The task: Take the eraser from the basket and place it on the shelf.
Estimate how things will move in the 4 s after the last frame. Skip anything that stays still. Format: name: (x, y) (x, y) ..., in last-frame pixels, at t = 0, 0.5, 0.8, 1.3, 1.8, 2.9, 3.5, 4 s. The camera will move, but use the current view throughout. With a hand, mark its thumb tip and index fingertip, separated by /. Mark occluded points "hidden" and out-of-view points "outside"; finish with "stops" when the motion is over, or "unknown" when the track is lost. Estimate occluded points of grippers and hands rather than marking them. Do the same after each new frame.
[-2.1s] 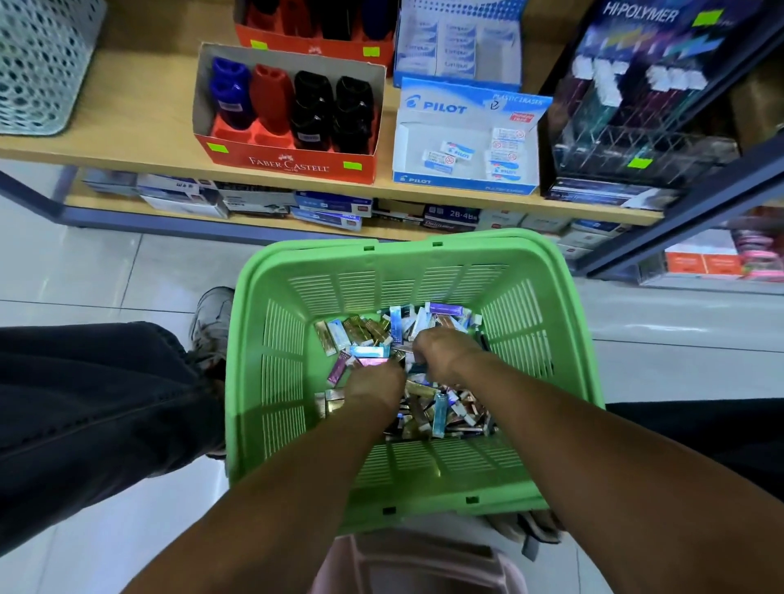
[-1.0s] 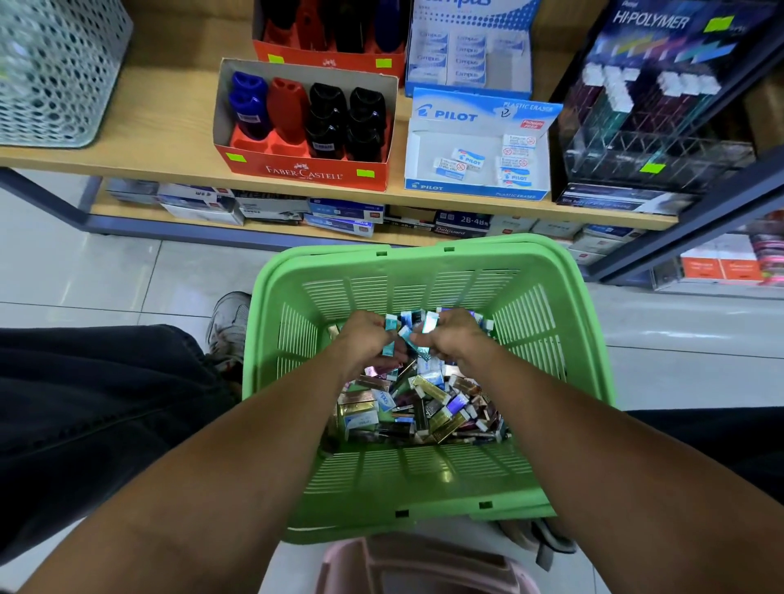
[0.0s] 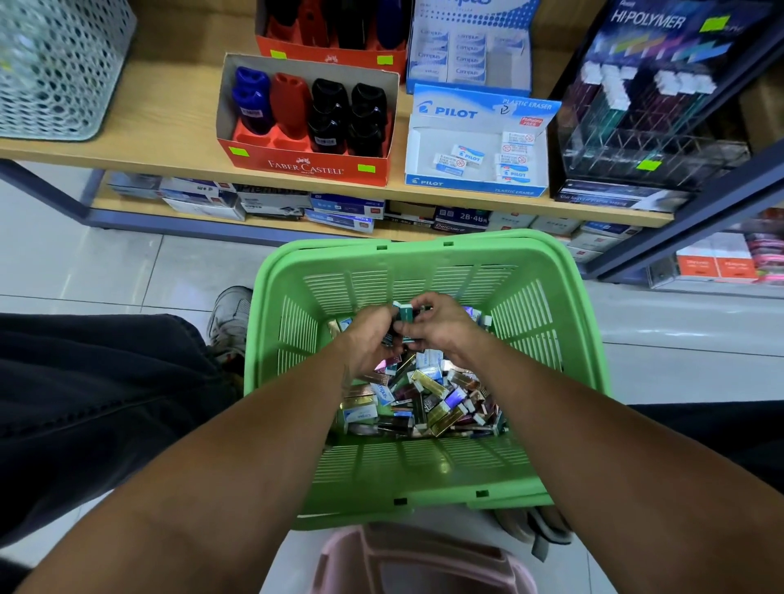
teal eraser pack with white cap: (405, 316) hidden hidden hidden hidden hidden (653, 132) (723, 78)
left hand: (397, 316)/(408, 322) (402, 332)/(405, 342) (431, 352)/(416, 362) (396, 335)/(389, 342) (426, 340)/(420, 346) (488, 291)/(507, 293) (626, 139)/(644, 138) (629, 31)/(639, 33)
right hand: (399, 329)/(404, 311) (421, 351)/(416, 323) (453, 358)/(476, 322) (409, 382)/(404, 371) (471, 345)/(476, 326) (491, 261)/(479, 251) (679, 120)/(675, 97) (783, 53)/(765, 40)

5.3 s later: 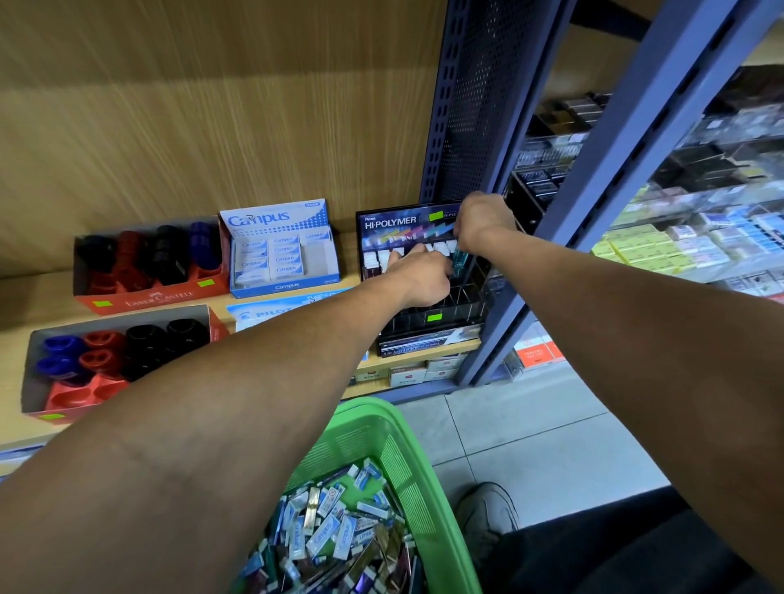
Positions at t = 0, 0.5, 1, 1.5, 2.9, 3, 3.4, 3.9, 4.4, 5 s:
left hand: (427, 284)/(448, 280) (429, 291)/(445, 286) (423, 280)/(439, 277) (410, 281)/(424, 283) (359, 295)/(364, 291) (352, 293)/(359, 292) (348, 289)/(358, 280) (313, 332)/(330, 326) (270, 560)/(272, 552) (248, 554)/(252, 541)
right hand: (464, 234)/(469, 217) (466, 245)/(469, 231) (473, 236)/(476, 231) (467, 244)/(468, 241) (437, 233)/(420, 230) (435, 237)/(416, 234) (434, 240)/(413, 235) (373, 299)/(352, 302) (352, 523)/(340, 509) (284, 548)/(260, 520)

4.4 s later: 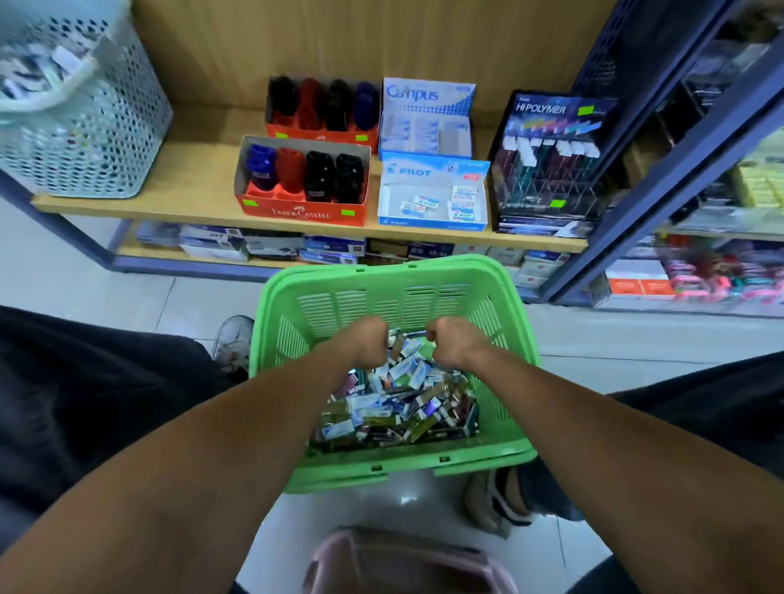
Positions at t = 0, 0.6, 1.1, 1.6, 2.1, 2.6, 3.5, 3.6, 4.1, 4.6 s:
dark blue eraser pack: hidden hidden (375, 356) (386, 362) hidden hidden (372, 324) (376, 324) (393, 342) (431, 285)
copper eraser pack with white cap: hidden hidden hidden hidden hidden hidden (400, 345) (399, 329) (404, 320) (450, 264)
left hand: (377, 353)/(377, 352) (349, 359)/(351, 354) (361, 366)/(364, 355) (363, 368)/(372, 359) (375, 347)/(376, 353) (398, 413)/(405, 397) (383, 338)/(388, 330) (388, 338)/(391, 330) (407, 324)/(408, 327) (447, 262)/(458, 264)
right hand: (441, 351)/(431, 342) (377, 363)/(360, 340) (382, 357)/(375, 351) (400, 372)/(392, 361) (410, 370)/(406, 365) (442, 420)/(424, 387) (410, 351)/(416, 353) (408, 343)/(412, 347) (419, 324)/(423, 319) (448, 260)/(452, 244)

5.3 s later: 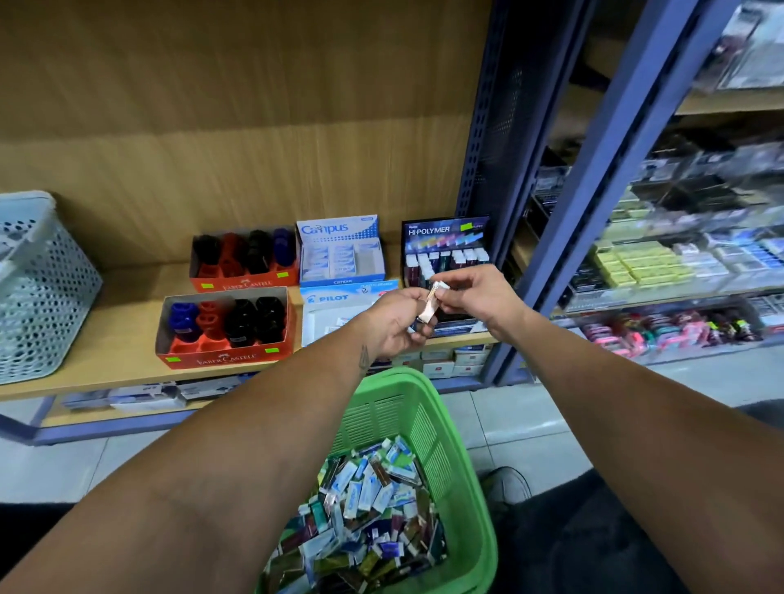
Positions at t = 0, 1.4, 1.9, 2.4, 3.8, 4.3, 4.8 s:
dark blue eraser pack: (415, 326) hidden (385, 287) hidden (465, 269) (463, 254) (466, 255)
copper eraser pack with white cap: (431, 303) (417, 269) (416, 270) (412, 278) hidden hidden hidden
left hand: (423, 310)/(437, 303) (390, 290)/(392, 274) (375, 263)/(391, 273) (382, 266)/(393, 272) (411, 269)/(416, 266) (406, 268)/(411, 264) (412, 268)/(418, 266)
right hand: (438, 294)/(434, 281) (417, 260)/(412, 255) (416, 263)/(412, 257) (424, 269)/(413, 263) (484, 257)/(468, 255) (469, 239)/(454, 236) (476, 262)/(469, 255)

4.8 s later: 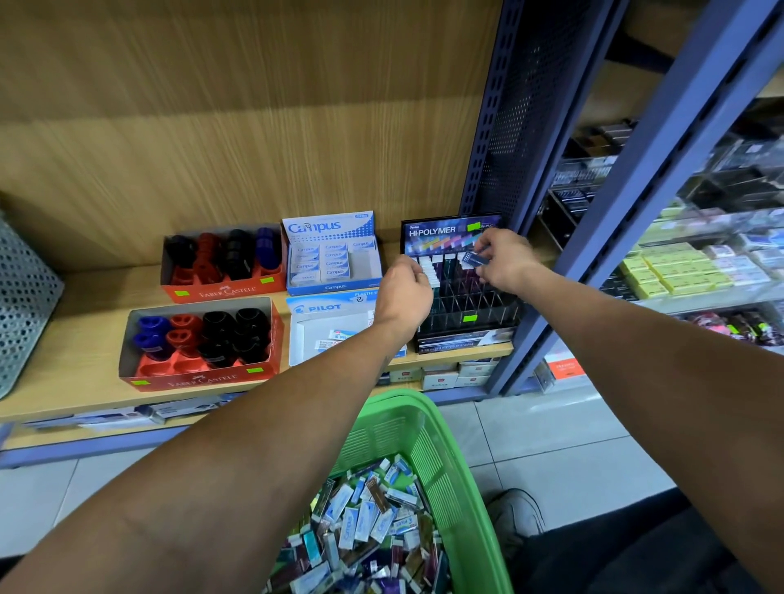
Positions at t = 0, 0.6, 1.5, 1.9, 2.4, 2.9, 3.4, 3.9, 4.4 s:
dark blue eraser pack: (474, 260) (469, 277) hidden hidden hidden hidden hidden hidden hidden
left hand: (414, 276)/(421, 274) (418, 299)/(427, 296) (309, 534)/(307, 524) (280, 549)/(276, 519) (280, 540)/(278, 502) (290, 534)/(292, 512) (282, 516)/(297, 501) (299, 505)/(294, 492) (293, 515)/(298, 510)
right hand: (485, 267)/(478, 260) (492, 270)/(474, 257) (377, 508)/(372, 492) (350, 518)/(336, 485) (338, 521)/(322, 502) (317, 501)/(313, 487) (309, 515)/(316, 504) (303, 526)/(304, 504) (310, 510)/(316, 492)

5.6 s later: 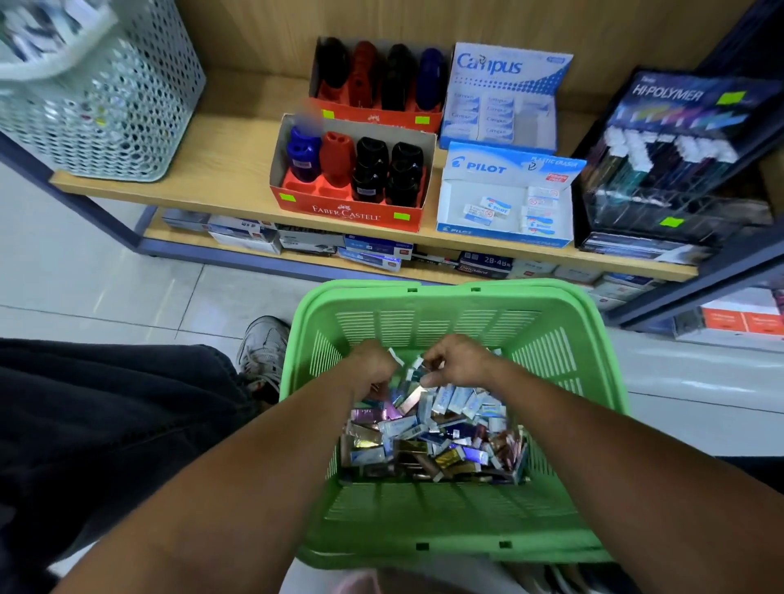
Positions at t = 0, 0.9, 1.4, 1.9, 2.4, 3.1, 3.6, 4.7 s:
brown eraser pack with white cap: hidden hidden hidden (659, 115) (659, 119) (758, 94) (712, 156) (672, 151)
bunch of gold eraser packs: (394, 359) (601, 186) (645, 130) (630, 108) (626, 113) (640, 103) (632, 133) (582, 133)
teal eraser pack with white cap: (415, 369) (645, 178) (684, 156) (692, 147) (670, 149) hidden hidden hidden
left hand: (395, 372)/(395, 376) (633, 216)/(633, 203) (665, 170)/(669, 139) (645, 148)/(643, 117) (644, 149)/(637, 121) (657, 123)/(653, 109) (645, 153)/(635, 130) (591, 159)/(565, 128)
right hand: (425, 381)/(424, 370) (632, 194)/(637, 174) (694, 131)/(703, 126) (704, 127)/(694, 123) (685, 130)/(677, 122) outside (742, 141)/(734, 139) (699, 128)/(691, 128)

